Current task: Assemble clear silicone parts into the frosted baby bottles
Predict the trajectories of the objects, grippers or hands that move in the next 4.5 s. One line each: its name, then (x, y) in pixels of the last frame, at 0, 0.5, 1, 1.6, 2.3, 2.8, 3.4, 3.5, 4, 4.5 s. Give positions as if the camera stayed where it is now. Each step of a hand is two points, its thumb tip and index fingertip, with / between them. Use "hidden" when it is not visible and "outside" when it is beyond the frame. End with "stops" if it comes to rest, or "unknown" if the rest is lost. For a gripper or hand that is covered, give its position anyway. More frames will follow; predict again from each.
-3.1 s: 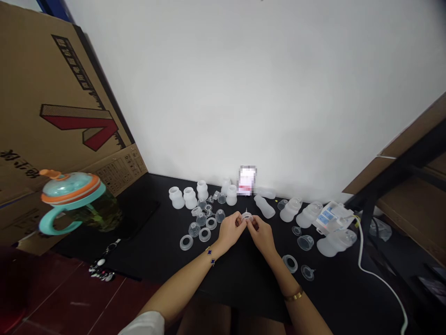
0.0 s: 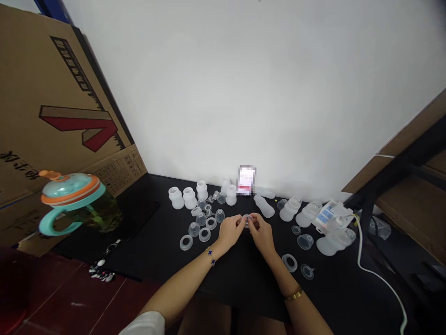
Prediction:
left hand: (246, 217)/(240, 229) (246, 217)/(241, 227) (246, 217)/(246, 220) (245, 217)/(246, 219) (245, 220)/(246, 219) (245, 220)/(245, 218) (243, 223)/(243, 219) (243, 222)/(243, 219) (242, 220)/(241, 220) (240, 220)/(239, 218)
right hand: (249, 218)/(247, 219) (249, 217)/(247, 219) (248, 218)/(248, 221) (249, 218)/(247, 220) (247, 220)/(246, 220) (248, 219)/(247, 215) (250, 222)/(248, 213) (250, 222)/(248, 213) (247, 223)/(246, 216) (243, 227)/(242, 218)

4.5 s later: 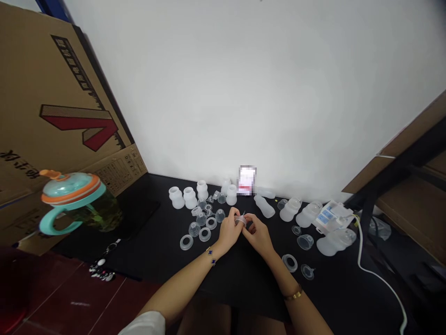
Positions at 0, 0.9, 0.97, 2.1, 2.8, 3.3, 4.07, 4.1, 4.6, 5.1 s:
left hand: (241, 220)/(240, 218) (241, 220)/(241, 214) (243, 220)/(243, 212) (246, 216)/(249, 209) (245, 216)/(245, 211) (248, 217)/(246, 215) (241, 211)/(242, 213) (241, 211)/(242, 213) (240, 209)/(241, 211) (237, 208)/(240, 208)
right hand: (244, 227)/(242, 218) (245, 224)/(243, 216) (246, 223)/(244, 214) (253, 214)/(249, 212) stops

